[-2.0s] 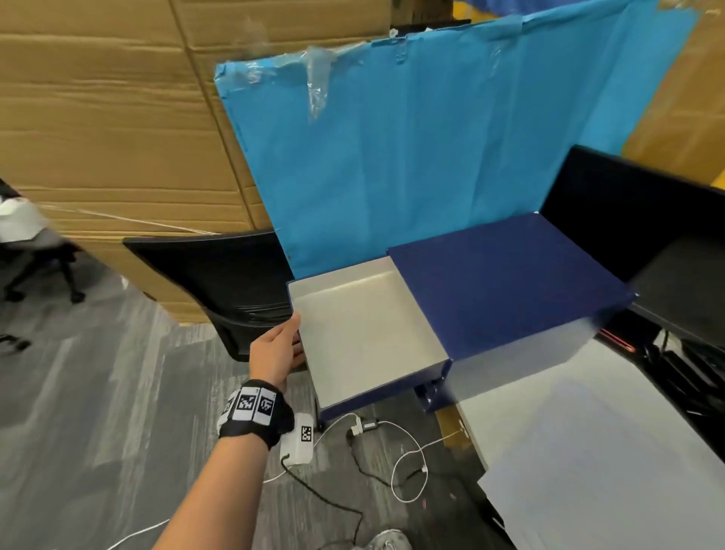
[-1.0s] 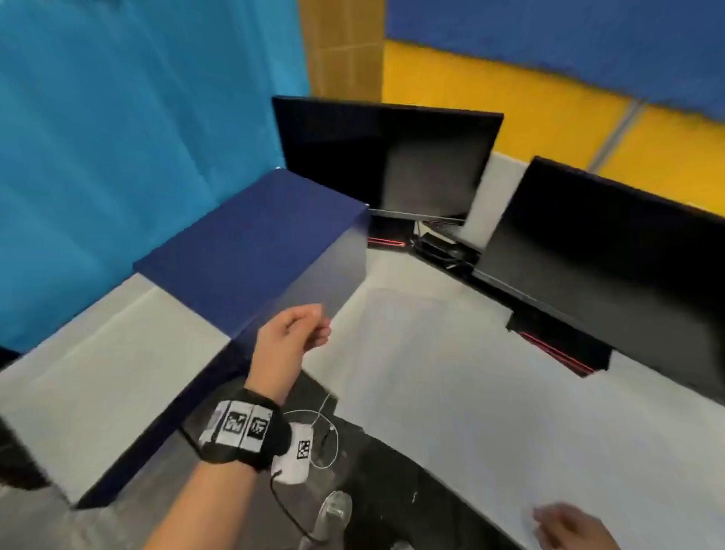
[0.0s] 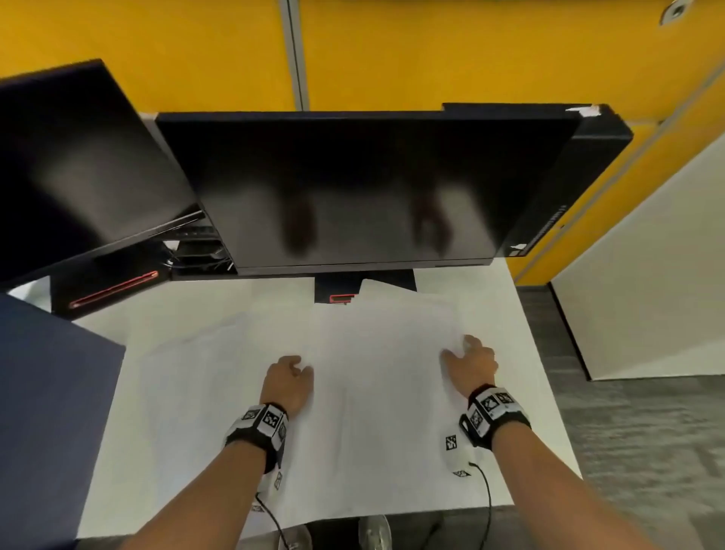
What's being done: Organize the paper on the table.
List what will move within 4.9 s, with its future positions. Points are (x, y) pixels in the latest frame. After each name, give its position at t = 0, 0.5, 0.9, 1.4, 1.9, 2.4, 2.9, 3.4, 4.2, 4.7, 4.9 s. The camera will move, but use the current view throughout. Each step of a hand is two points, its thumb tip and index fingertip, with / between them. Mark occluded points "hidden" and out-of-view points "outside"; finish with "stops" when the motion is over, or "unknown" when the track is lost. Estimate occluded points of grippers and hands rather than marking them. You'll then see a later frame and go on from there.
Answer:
stack of white paper sheets: (383, 397) (378, 403) (376, 423) (371, 428) (368, 437) (364, 440) (344, 443) (320, 423) (354, 434) (339, 430) (332, 432)
left hand: (309, 367)/(299, 362) (316, 394)/(306, 391) (313, 447)/(312, 446) (246, 386)/(197, 390) (272, 395)/(238, 395) (258, 402)/(202, 399) (220, 366)/(202, 357) (286, 358)/(273, 359) (232, 416)/(181, 428) (221, 397)/(204, 396) (165, 390)/(150, 368)
right hand: (449, 353)/(471, 344) (442, 391)/(464, 381) (446, 454)/(454, 450) (441, 386)/(472, 384) (404, 386)/(444, 365) (397, 400)/(443, 375) (393, 398)/(444, 375) (364, 368)/(373, 357) (422, 405)/(455, 402) (397, 412)/(431, 385) (390, 417)/(426, 382)

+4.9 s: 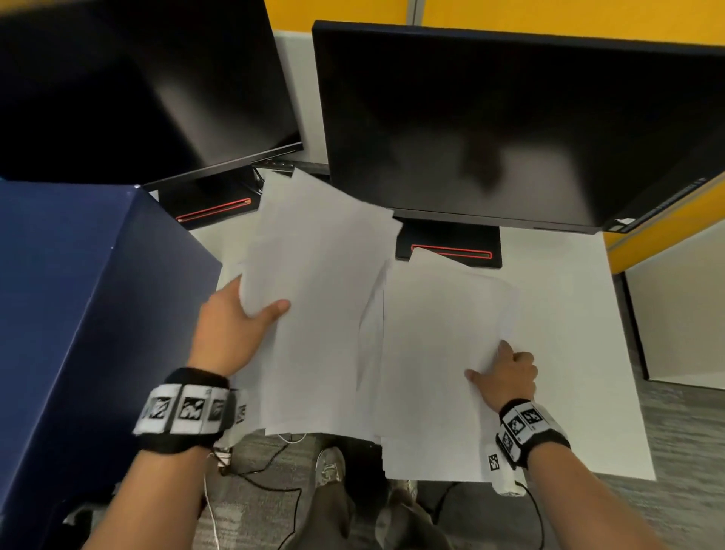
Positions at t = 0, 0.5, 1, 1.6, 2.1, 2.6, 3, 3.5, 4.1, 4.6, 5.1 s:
stack of white paper sheets: (431, 363) (406, 347) (431, 367) (408, 368) (399, 367) (374, 338) (404, 370) (392, 369) (344, 300) (403, 353) (392, 361)
left hand: (284, 299)/(271, 278) (371, 303)/(351, 294) (386, 362)/(360, 348) (290, 324)/(251, 330) (299, 304)/(286, 301) (336, 294)/(332, 287) (336, 338)/(325, 332) (277, 319)/(260, 329) (289, 256)/(276, 238) (378, 348)/(383, 330) (351, 326)/(340, 324)
right hand: (462, 367)/(502, 342) (444, 331)/(447, 321) (463, 384)/(495, 379) (478, 346)/(514, 350) (438, 349)/(476, 335) (405, 290)/(429, 272) (444, 353)/(459, 347) (431, 354)/(482, 333) (365, 299)/(402, 248) (436, 338)/(450, 311) (430, 369)/(438, 357)

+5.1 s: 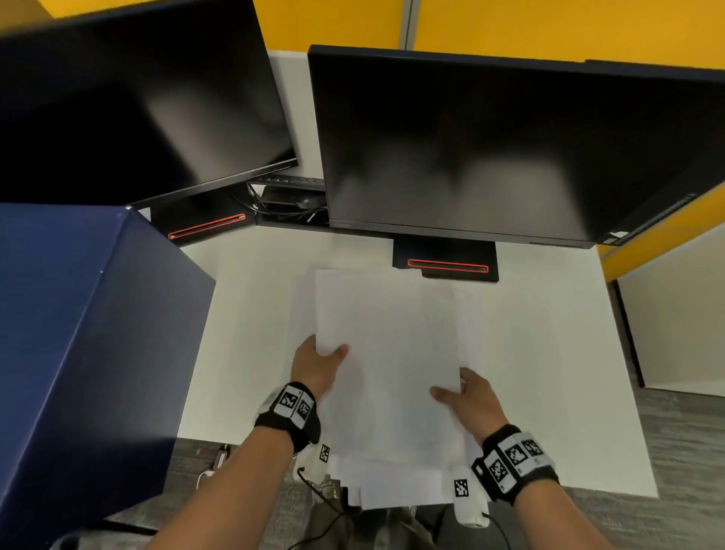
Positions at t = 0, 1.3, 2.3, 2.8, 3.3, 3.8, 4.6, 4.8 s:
stack of white paper sheets: (391, 380) (384, 393) (381, 391) (380, 388) (384, 393) (399, 359) (422, 302) (416, 317)
left hand: (348, 345)/(337, 341) (313, 364)/(309, 373) (300, 395)/(300, 392) (325, 313)/(299, 315) (357, 350)/(323, 347) (358, 349)/(354, 334) (364, 299)/(354, 282) (365, 319)/(348, 290)
right hand: (429, 387)/(437, 374) (439, 377)/(465, 370) (451, 405)/(462, 400) (430, 324)/(450, 319) (406, 360)/(425, 352) (434, 360)/(446, 334) (467, 314)/(486, 287) (459, 329)/(478, 292)

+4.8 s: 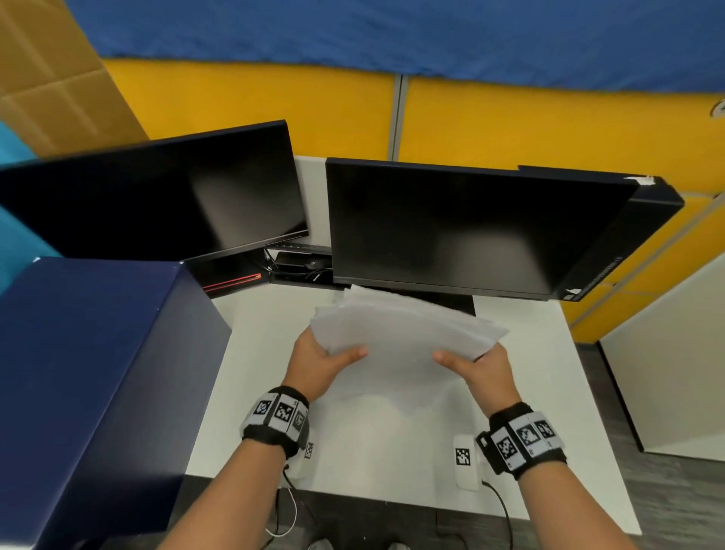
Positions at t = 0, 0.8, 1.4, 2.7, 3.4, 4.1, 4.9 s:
stack of white paper sheets: (402, 346) (394, 335) (393, 331) (396, 338) (392, 331) (397, 327) (371, 314)
left hand: (362, 347)/(349, 325) (347, 274)/(333, 276) (363, 332)/(342, 297) (346, 287)/(341, 279) (360, 337)/(348, 313) (344, 274)/(343, 274) (347, 300)/(331, 304)
right hand: (436, 354)/(449, 325) (447, 305)/(439, 318) (415, 354)/(427, 329) (452, 298)/(442, 313) (419, 348)/(429, 327) (448, 287)/(443, 301) (394, 301)/(406, 303)

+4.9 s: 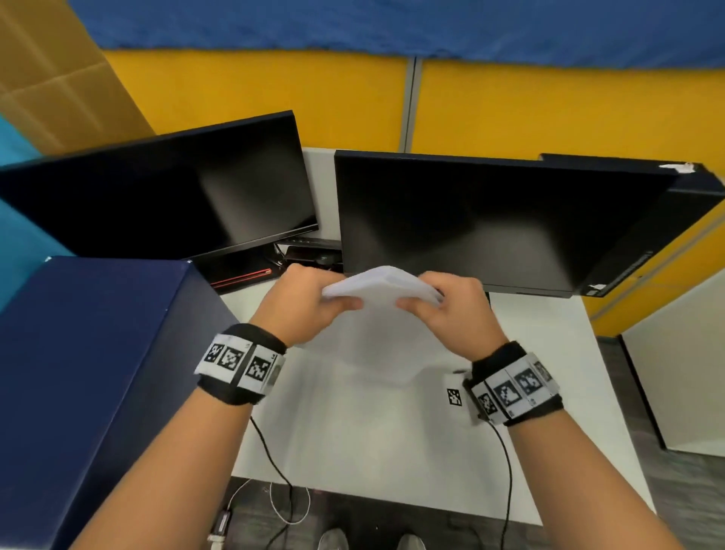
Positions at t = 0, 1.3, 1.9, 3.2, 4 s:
stack of white paper sheets: (383, 318) (409, 346) (408, 333) (416, 349) (406, 333)
left hand: (358, 303)/(341, 307) (344, 347)/(341, 338) (332, 312)/(331, 311) (338, 317)/(343, 319) (416, 299)/(402, 289)
right hand: (407, 304)/(419, 305) (461, 358)/(470, 353) (487, 327)/(480, 340) (497, 337)/(493, 351) (429, 329)/(432, 320)

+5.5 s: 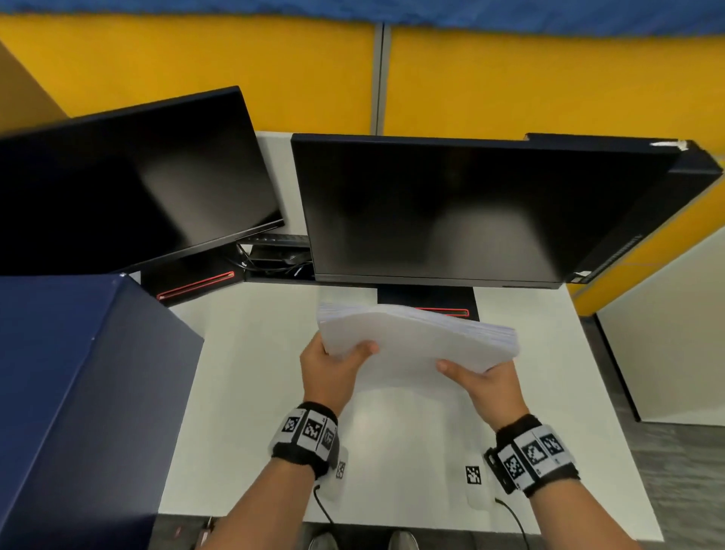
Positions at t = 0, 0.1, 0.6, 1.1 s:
stack of white paper sheets: (413, 340) (414, 339) (413, 303) (417, 334)
left hand: (373, 346)/(357, 330) (369, 355)/(357, 348) (343, 344)/(347, 360) (331, 365)/(340, 389)
right hand: (439, 366)/(447, 355) (435, 367)/(442, 356) (436, 344)/(436, 340) (479, 397)/(474, 418)

